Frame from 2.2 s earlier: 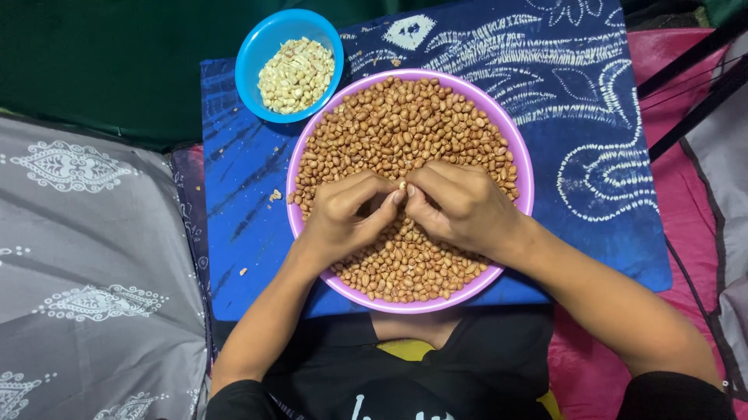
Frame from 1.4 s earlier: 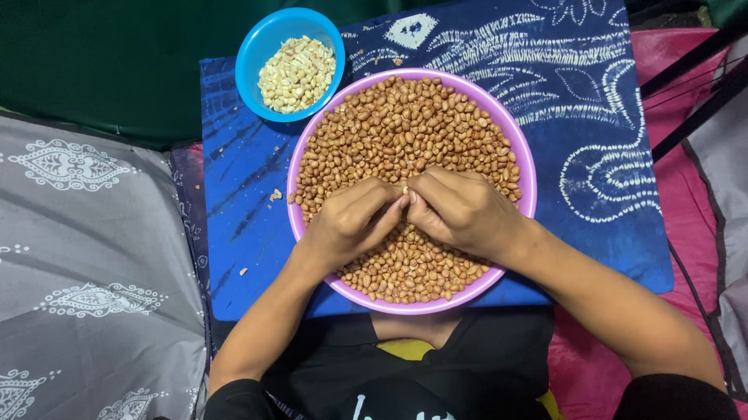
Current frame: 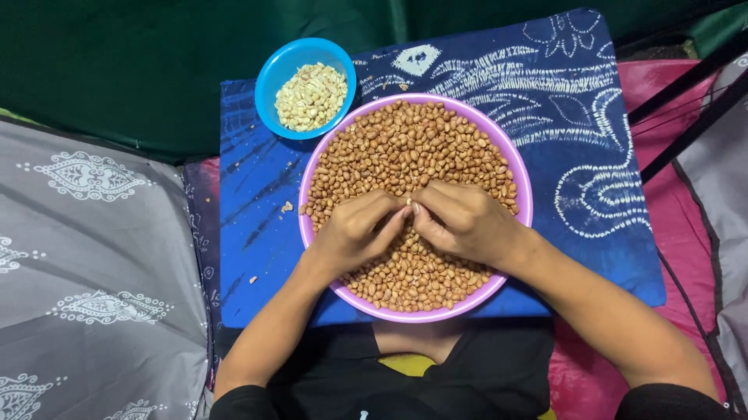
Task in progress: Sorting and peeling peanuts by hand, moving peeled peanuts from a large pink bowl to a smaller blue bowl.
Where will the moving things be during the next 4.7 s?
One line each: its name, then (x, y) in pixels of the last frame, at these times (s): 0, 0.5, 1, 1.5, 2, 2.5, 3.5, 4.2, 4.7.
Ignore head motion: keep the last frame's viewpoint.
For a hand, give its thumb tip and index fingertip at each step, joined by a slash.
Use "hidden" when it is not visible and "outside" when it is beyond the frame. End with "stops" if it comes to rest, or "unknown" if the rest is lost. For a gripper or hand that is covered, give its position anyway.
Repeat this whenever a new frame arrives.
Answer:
left hand: (402, 213)/(402, 212) (401, 208)/(402, 211) (404, 210)/(401, 211) (403, 209)/(402, 210) (404, 211)/(402, 212) (405, 211)/(400, 212) (396, 199)/(405, 196) (397, 201)/(403, 195) (397, 206)/(407, 198)
right hand: (417, 206)/(410, 204) (414, 200)/(413, 205) (416, 199)/(410, 204) (415, 199)/(407, 201) (415, 202)/(406, 204) (414, 202)/(407, 203) (412, 194)/(405, 189) (415, 195)/(407, 192) (412, 193)/(408, 198)

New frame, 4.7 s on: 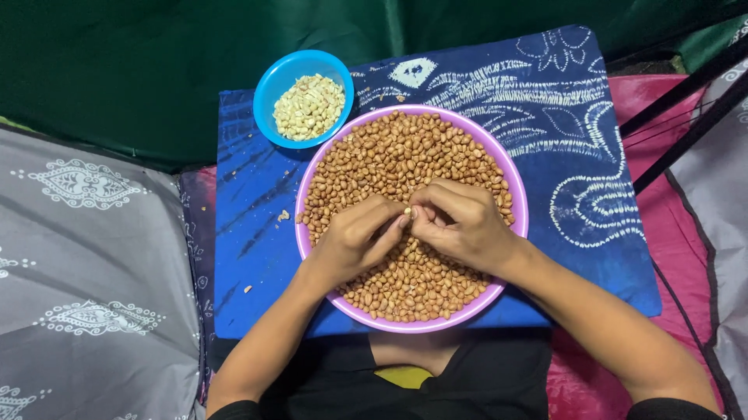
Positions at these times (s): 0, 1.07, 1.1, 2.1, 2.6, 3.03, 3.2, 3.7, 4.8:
single peanut: (407, 211) (384, 201) (384, 201) (403, 207) (406, 212) (409, 216) (411, 218) (406, 213) (410, 221)
left hand: (400, 219)/(409, 211) (381, 199)/(393, 198) (380, 198)/(392, 196) (397, 208)/(399, 208) (399, 220)/(400, 219) (401, 222)/(404, 223) (403, 224)/(406, 225) (400, 219)/(404, 214) (405, 225)/(404, 225)
right hand: (414, 205)/(411, 211) (421, 209)/(406, 207) (421, 208)/(409, 209) (415, 212)/(405, 205) (417, 215)/(404, 207) (415, 219)/(406, 212) stops

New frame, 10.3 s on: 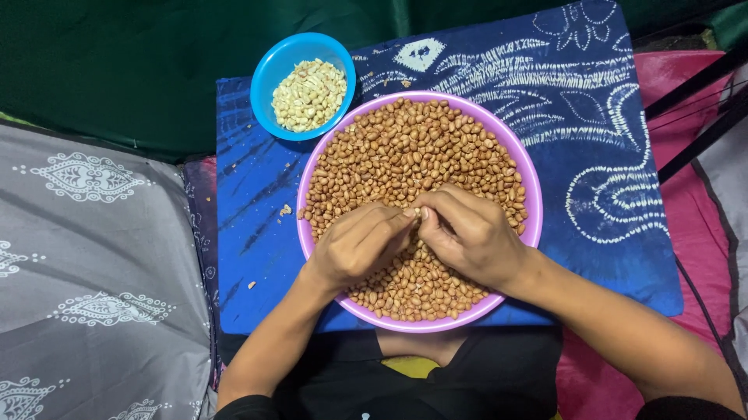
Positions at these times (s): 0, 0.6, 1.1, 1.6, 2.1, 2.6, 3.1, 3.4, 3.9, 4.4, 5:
left hand: (415, 224)/(413, 220) (411, 220)/(405, 217) (412, 222)/(408, 220) (408, 219)/(407, 218) (406, 217)/(408, 213) (403, 218)/(407, 208) (401, 211)/(406, 203) (396, 213)/(406, 206) (396, 212)/(407, 208) (399, 211)/(410, 209) (405, 213)/(413, 214)

